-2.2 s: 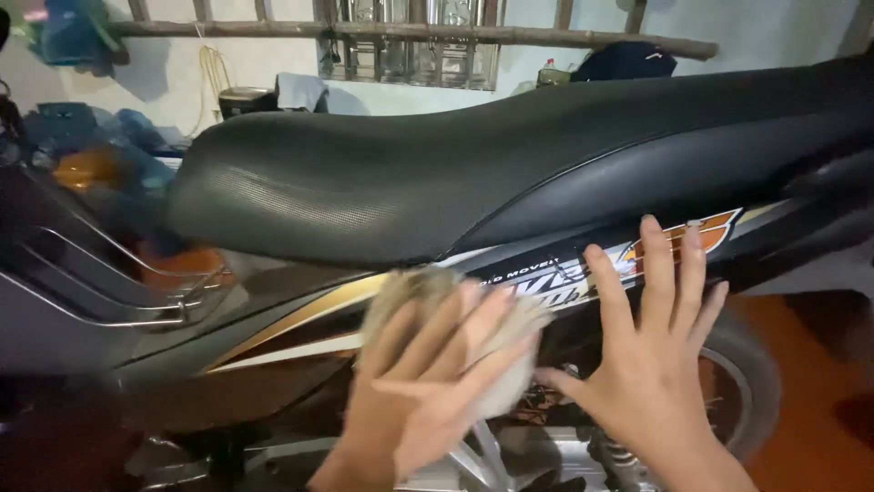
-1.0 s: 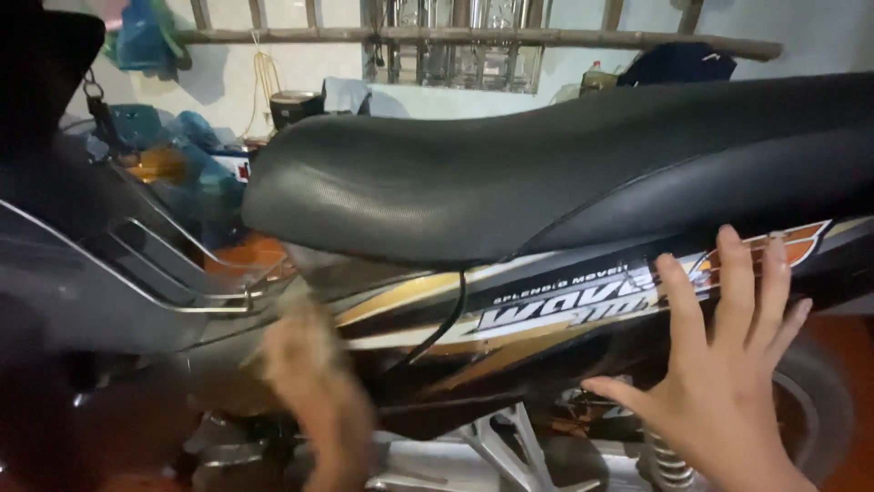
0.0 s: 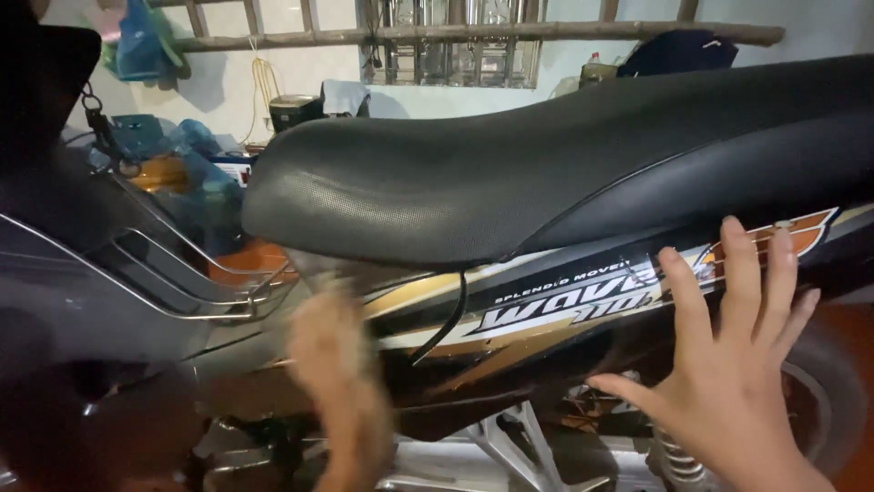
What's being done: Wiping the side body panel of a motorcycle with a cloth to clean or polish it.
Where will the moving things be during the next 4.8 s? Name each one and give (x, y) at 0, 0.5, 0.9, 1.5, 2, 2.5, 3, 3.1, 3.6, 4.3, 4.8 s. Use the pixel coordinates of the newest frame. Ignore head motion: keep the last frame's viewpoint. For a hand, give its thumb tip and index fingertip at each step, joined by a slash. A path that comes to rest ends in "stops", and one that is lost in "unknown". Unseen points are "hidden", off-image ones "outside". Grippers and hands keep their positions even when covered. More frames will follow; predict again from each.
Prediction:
beige cleaning cloth: (325, 325) (379, 326) (305, 332) (420, 349) (393, 381) (296, 347) (341, 337) (478, 359) (490, 372) (515, 364) (413, 342)
left hand: (333, 291)/(351, 319) (376, 312)/(373, 296) (314, 324)/(330, 322) (442, 375)/(466, 334) (427, 405)/(444, 365) (305, 335)/(308, 324) (346, 307)/(357, 337) (512, 372)/(506, 342) (516, 402)/(565, 382) (553, 391)/(600, 357) (410, 332)/(437, 299)
right hand: (594, 396)/(664, 258) (599, 392)/(666, 256) (603, 392)/(668, 256) (600, 397)/(666, 261) (605, 395)/(665, 258) (601, 396)/(664, 257) (601, 392)/(666, 259) (603, 390)/(670, 259) (604, 387)/(664, 258) (613, 382)/(671, 257) (615, 396)/(669, 263)

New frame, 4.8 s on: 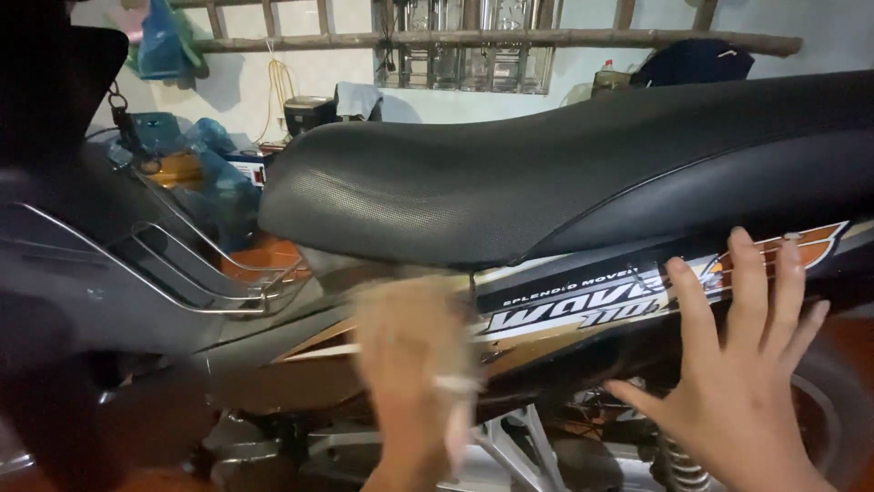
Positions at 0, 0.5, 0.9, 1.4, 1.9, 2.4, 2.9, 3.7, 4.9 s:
beige cleaning cloth: (417, 339) (413, 330) (358, 318) (391, 330) (422, 330) (569, 347) (629, 311) outside outside
left hand: (414, 328)/(442, 298) (466, 359)/(459, 292) (367, 292)/(394, 313) (400, 288)/(429, 310) (454, 309)/(480, 308) (629, 379)/(640, 346) (651, 369)/(638, 291) (413, 317)/(404, 277) (417, 321)/(409, 277)
right hand: (616, 401)/(674, 270) (616, 399)/(675, 269) (620, 399)/(676, 268) (609, 397)/(671, 269) (613, 396)/(673, 267) (642, 368)/(659, 333) (708, 308)/(717, 302) (785, 299)/outside (819, 300)/outside

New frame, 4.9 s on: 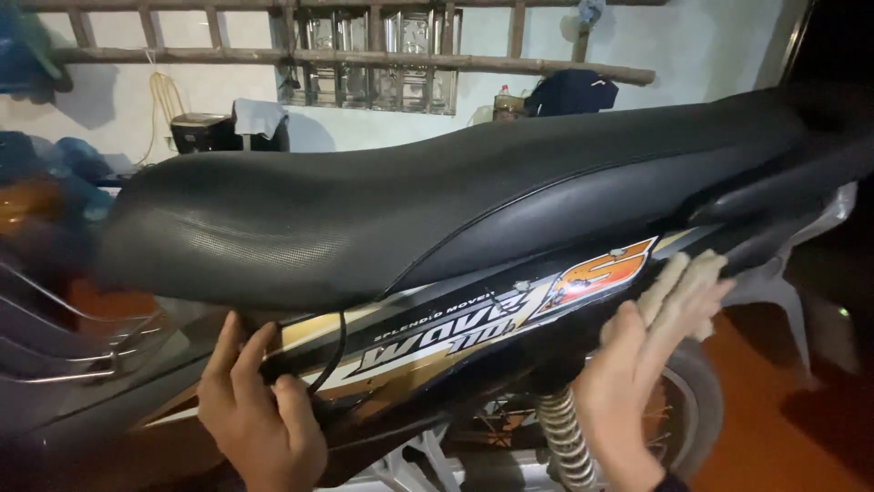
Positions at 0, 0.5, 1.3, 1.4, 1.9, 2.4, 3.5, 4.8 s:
beige cleaning cloth: (680, 301) (522, 323) (467, 358) (502, 359) (538, 343) (627, 286) (533, 330) (601, 290)
right hand: (640, 311)/(719, 260) (460, 401)/(496, 332) (441, 383)/(448, 319) (463, 391)/(492, 322) (522, 360)/(507, 321) (562, 354)/(611, 256) (518, 375)/(538, 309) (651, 265)/(612, 305)

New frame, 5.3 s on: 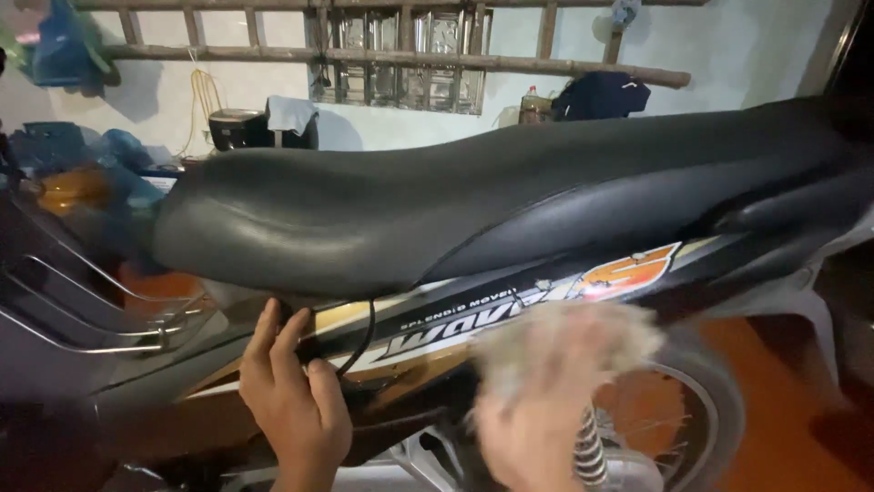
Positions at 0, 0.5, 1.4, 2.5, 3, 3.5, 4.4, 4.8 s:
beige cleaning cloth: (567, 347) (579, 343) (535, 331) (686, 284) (692, 281) (613, 306) (565, 322) (451, 393)
left hand: (311, 361)/(302, 313) (312, 362)/(303, 314) (309, 359)/(301, 313) (309, 364)/(300, 316) (313, 363)/(304, 315) (310, 365)/(301, 316) (311, 366)/(305, 317) (324, 350)/(327, 302)
right hand: (502, 382)/(545, 319) (507, 373)/(579, 321) (499, 376)/(500, 308) (624, 313)/(663, 258) (620, 309)/(673, 264) (591, 315)/(590, 296) (579, 349)/(564, 357) (443, 431)/(496, 346)

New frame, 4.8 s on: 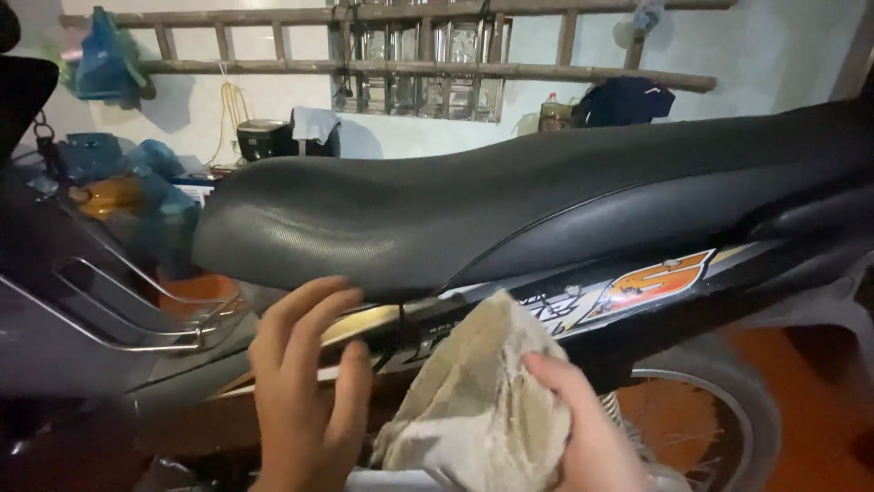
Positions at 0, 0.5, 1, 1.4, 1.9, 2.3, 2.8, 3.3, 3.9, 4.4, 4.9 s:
beige cleaning cloth: (478, 399) (480, 432) (477, 419) (348, 357) (334, 393) (326, 406) (366, 389) (366, 384) (242, 393) (232, 392) (326, 380)
left hand: (358, 352)/(360, 305) (475, 417)/(467, 388) (451, 417)/(445, 357) (322, 340)/(336, 343) (399, 406)/(365, 353) (361, 440)/(373, 404) (408, 437)/(408, 369) (406, 432)/(407, 372) (283, 391)/(272, 362) (273, 371)/(256, 371) (368, 405)/(357, 353)
right hand: (470, 437)/(523, 353) (524, 374)/(448, 391) (518, 384)/(487, 368) (559, 347)/(569, 306) (513, 405)/(585, 293) (511, 413)/(583, 294) (514, 421)/(583, 293) (516, 427)/(569, 301) stops

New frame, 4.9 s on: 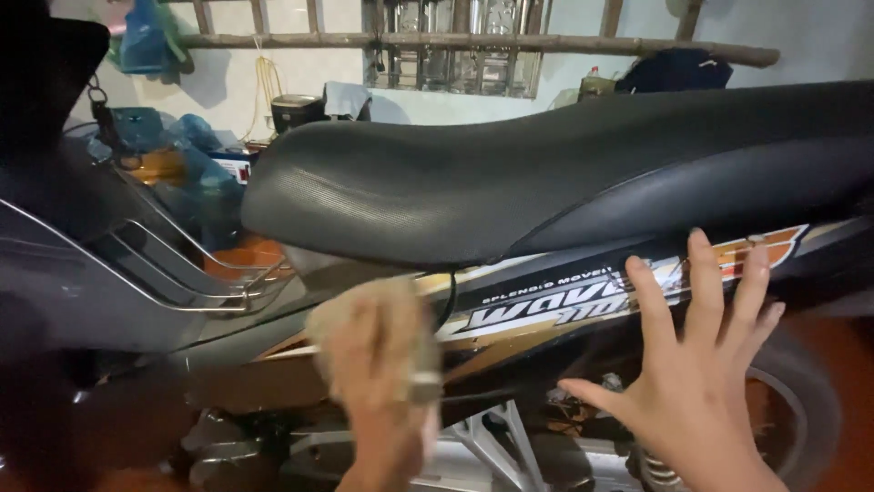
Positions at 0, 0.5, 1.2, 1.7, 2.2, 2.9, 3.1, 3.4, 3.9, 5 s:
beige cleaning cloth: (376, 339) (398, 334) (297, 342) (425, 335) (420, 340) (407, 326) (361, 367) (366, 354) (398, 334) (252, 348)
left hand: (414, 367)/(408, 314) (425, 361)/(435, 317) (345, 323)/(334, 306) (466, 370)/(459, 308) (467, 377)/(470, 328) (451, 366)/(444, 302) (406, 393)/(404, 348) (414, 386)/(413, 340) (451, 364)/(438, 306) (277, 308)/(296, 315)

